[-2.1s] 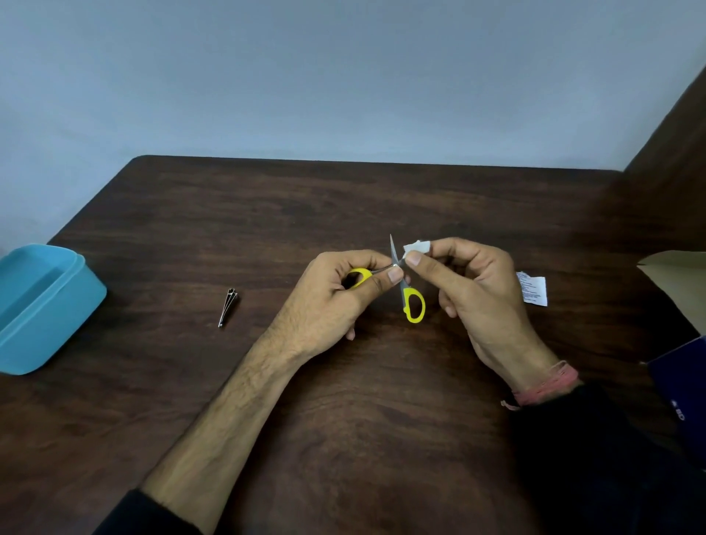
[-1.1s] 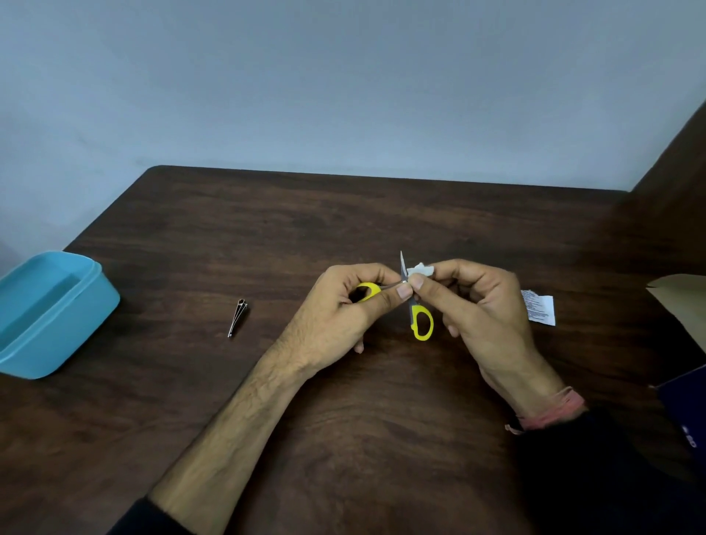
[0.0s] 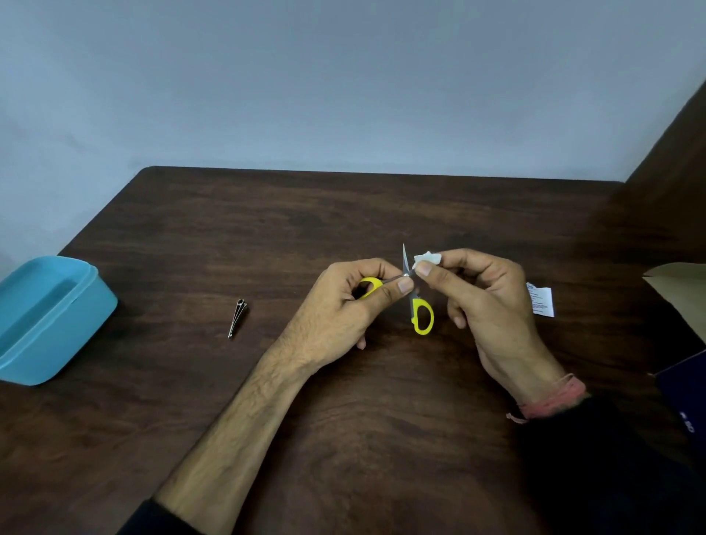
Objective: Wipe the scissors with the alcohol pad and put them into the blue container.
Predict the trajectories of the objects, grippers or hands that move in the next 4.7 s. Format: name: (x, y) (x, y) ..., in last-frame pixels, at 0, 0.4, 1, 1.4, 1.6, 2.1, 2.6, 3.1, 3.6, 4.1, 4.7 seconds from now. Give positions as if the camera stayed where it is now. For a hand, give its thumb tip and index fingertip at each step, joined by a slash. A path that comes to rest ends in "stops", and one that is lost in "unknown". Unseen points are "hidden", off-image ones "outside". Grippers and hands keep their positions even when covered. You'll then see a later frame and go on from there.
yellow-handled scissors: (407, 281) (404, 282) (405, 284) (408, 282) (408, 283) (398, 270) (407, 281) (405, 283) (398, 278) (400, 286) (401, 285)
white alcohol pad: (427, 259) (423, 263) (419, 268) (425, 263) (435, 257) (423, 258) (418, 265) (424, 260) (455, 245) (406, 274) (426, 256)
left hand: (408, 278)/(411, 294) (407, 279)/(410, 294) (408, 280)/(411, 297) (409, 280)/(413, 295) (408, 280)/(415, 295) (399, 268)/(405, 283) (405, 282)/(404, 296) (404, 282)/(402, 299) (402, 277)/(408, 294) (402, 281)/(396, 303) (401, 283)/(403, 301)
right hand: (427, 268)/(425, 269) (423, 268)/(420, 272) (420, 276)/(418, 280) (423, 273)/(425, 278) (432, 266)/(432, 265) (430, 271)/(424, 268) (419, 279)/(419, 279) (424, 272)/(424, 275) (454, 256)/(451, 258) (409, 283)/(414, 279) (429, 265)/(429, 265)

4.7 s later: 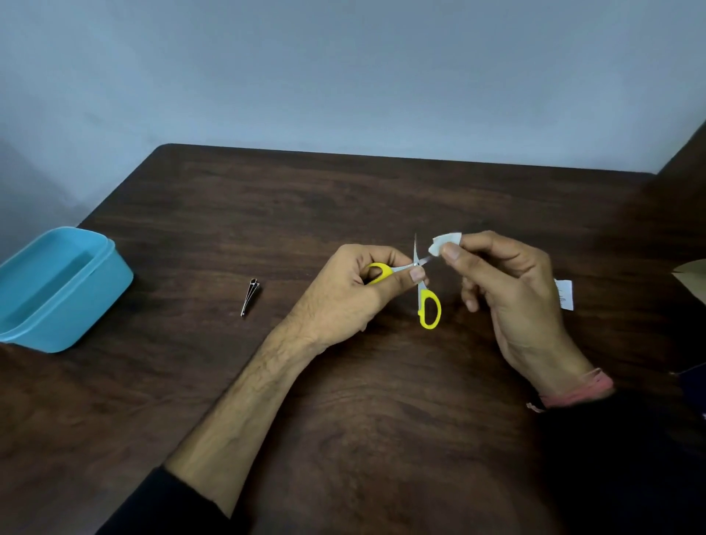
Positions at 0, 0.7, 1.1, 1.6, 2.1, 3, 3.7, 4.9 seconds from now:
yellow-handled scissors: (417, 270) (422, 290) (425, 299) (424, 300) (422, 299) (419, 309) (432, 268) (415, 266)
white alcohol pad: (445, 242) (423, 269) (425, 266) (421, 270) (452, 241) (429, 287) (457, 252) (459, 245)
left hand: (417, 268)/(417, 287) (422, 291)/(421, 302) (426, 302)/(422, 313) (424, 302)/(425, 311) (424, 302)/(425, 312) (423, 315)/(424, 316) (421, 285)/(409, 256) (414, 266)/(423, 282)
right hand: (447, 251)/(446, 251) (422, 278)/(436, 273) (423, 275)/(438, 269) (423, 279)/(439, 280) (451, 253)/(464, 255) (419, 298)/(422, 293) (448, 258)/(446, 255) (452, 250)/(461, 241)

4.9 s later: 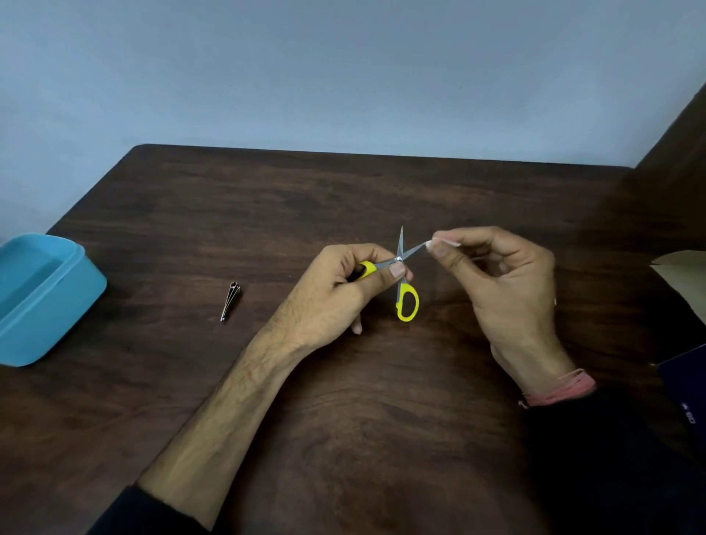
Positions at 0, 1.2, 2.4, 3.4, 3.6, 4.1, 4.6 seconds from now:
yellow-handled scissors: (398, 265) (398, 264) (392, 262) (389, 259) (387, 257) (389, 255) (387, 248)
white alcohol pad: (441, 243) (412, 254) hidden (388, 302) (394, 301) (401, 287) (395, 273)
left hand: (397, 265)/(406, 281) (389, 262)/(402, 285) (389, 255)/(403, 276) (384, 255)/(394, 273) (383, 255)/(391, 273) (385, 251)/(397, 269) (385, 240)/(400, 256)
right hand: (435, 248)/(443, 238) (426, 256)/(428, 248) (396, 291)/(392, 292) (393, 312)/(392, 312) (398, 313)/(395, 313) (404, 291)/(408, 288) (405, 279)/(405, 269)

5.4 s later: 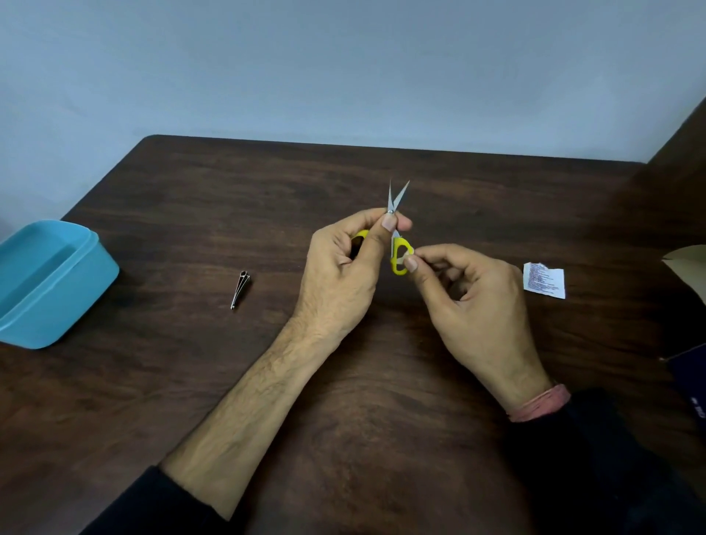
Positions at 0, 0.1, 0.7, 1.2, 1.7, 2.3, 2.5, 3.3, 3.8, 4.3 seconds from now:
yellow-handled scissors: (390, 221) (395, 223) (375, 213) (397, 226) (396, 229) (372, 215) (376, 217) (402, 244) (405, 253) (404, 261)
white alcohol pad: (407, 255) (414, 250) (392, 271) (406, 259) (397, 267) (401, 264) (403, 262) (442, 228) (403, 256) (400, 266)
left hand: (381, 223)/(399, 234) (385, 225)/(403, 236) (370, 212)/(391, 220) (391, 226)/(409, 238) (390, 231)/(409, 243) (370, 216)/(390, 224) (374, 216)/(396, 227) (394, 235)/(400, 237) (396, 235)/(405, 246) (392, 243)/(391, 251)
right hand: (415, 262)/(411, 264) (420, 259)/(418, 259) (404, 274)/(406, 275) (417, 265)/(419, 263) (409, 274)/(410, 269) (410, 270)/(413, 269) (412, 268)/(416, 267) (455, 234)/(456, 234) (424, 255)/(421, 253) (412, 268)/(415, 262)

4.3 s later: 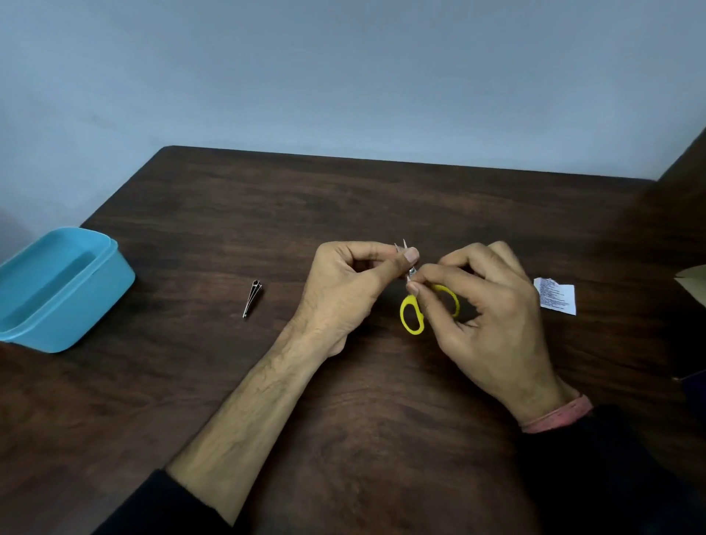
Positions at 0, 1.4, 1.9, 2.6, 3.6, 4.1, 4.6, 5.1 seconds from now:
yellow-handled scissors: (414, 274) (412, 278) (412, 278) (412, 282) (408, 274) (403, 264) (413, 246) (402, 248)
white alcohol pad: (410, 279) (395, 310) (407, 331) (407, 305) (379, 335) (392, 317) (416, 281) (439, 262)
left hand: (403, 256)/(401, 264) (409, 255)/(406, 267) (409, 255)/(407, 264) (409, 256)/(407, 266) (409, 249)/(402, 266) (400, 241)/(393, 262) (404, 237)/(407, 232) (404, 245)/(402, 241)
right hand: (422, 281)/(425, 275) (408, 316)/(409, 315) (419, 328)/(418, 328) (415, 312)/(417, 311) (390, 333)/(386, 330) (404, 311)/(401, 310) (431, 279)/(426, 279) (444, 266)/(447, 266)

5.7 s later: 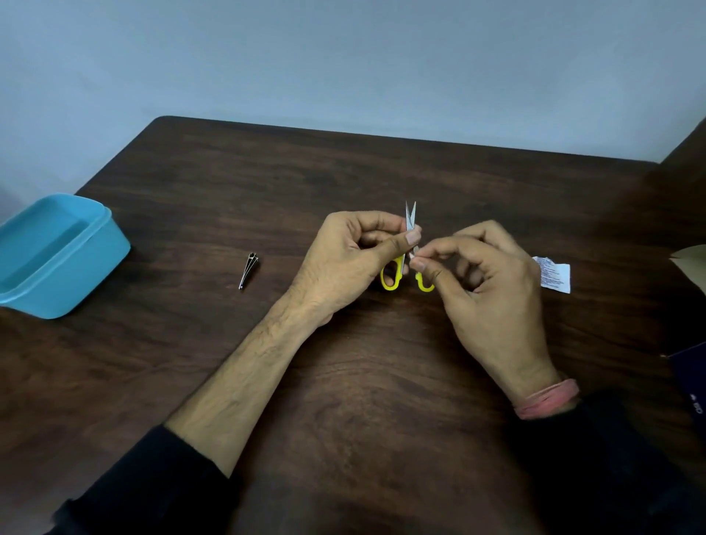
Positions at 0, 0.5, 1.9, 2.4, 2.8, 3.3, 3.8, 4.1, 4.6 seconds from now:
yellow-handled scissors: (410, 243) (422, 257) (423, 263) (421, 270) (419, 263) (418, 251) (409, 252) stops
white alcohol pad: (415, 253) (427, 249) (430, 246) (416, 260) (422, 256) (420, 258) (397, 285) (391, 300) (405, 298)
left hand: (408, 234)/(409, 235) (408, 249)/(426, 253) (421, 276)/(428, 257) (425, 283)/(433, 259) (420, 274)/(430, 251) (409, 251)/(416, 248) (408, 244)/(405, 250) stops
right hand: (422, 261)/(425, 256) (432, 255)/(435, 253) (440, 254)/(441, 253) (428, 263)/(428, 261) (431, 262)/(432, 260) (432, 264)/(428, 258) (416, 283)/(406, 279) (408, 294)/(401, 294) (417, 302)/(412, 298)

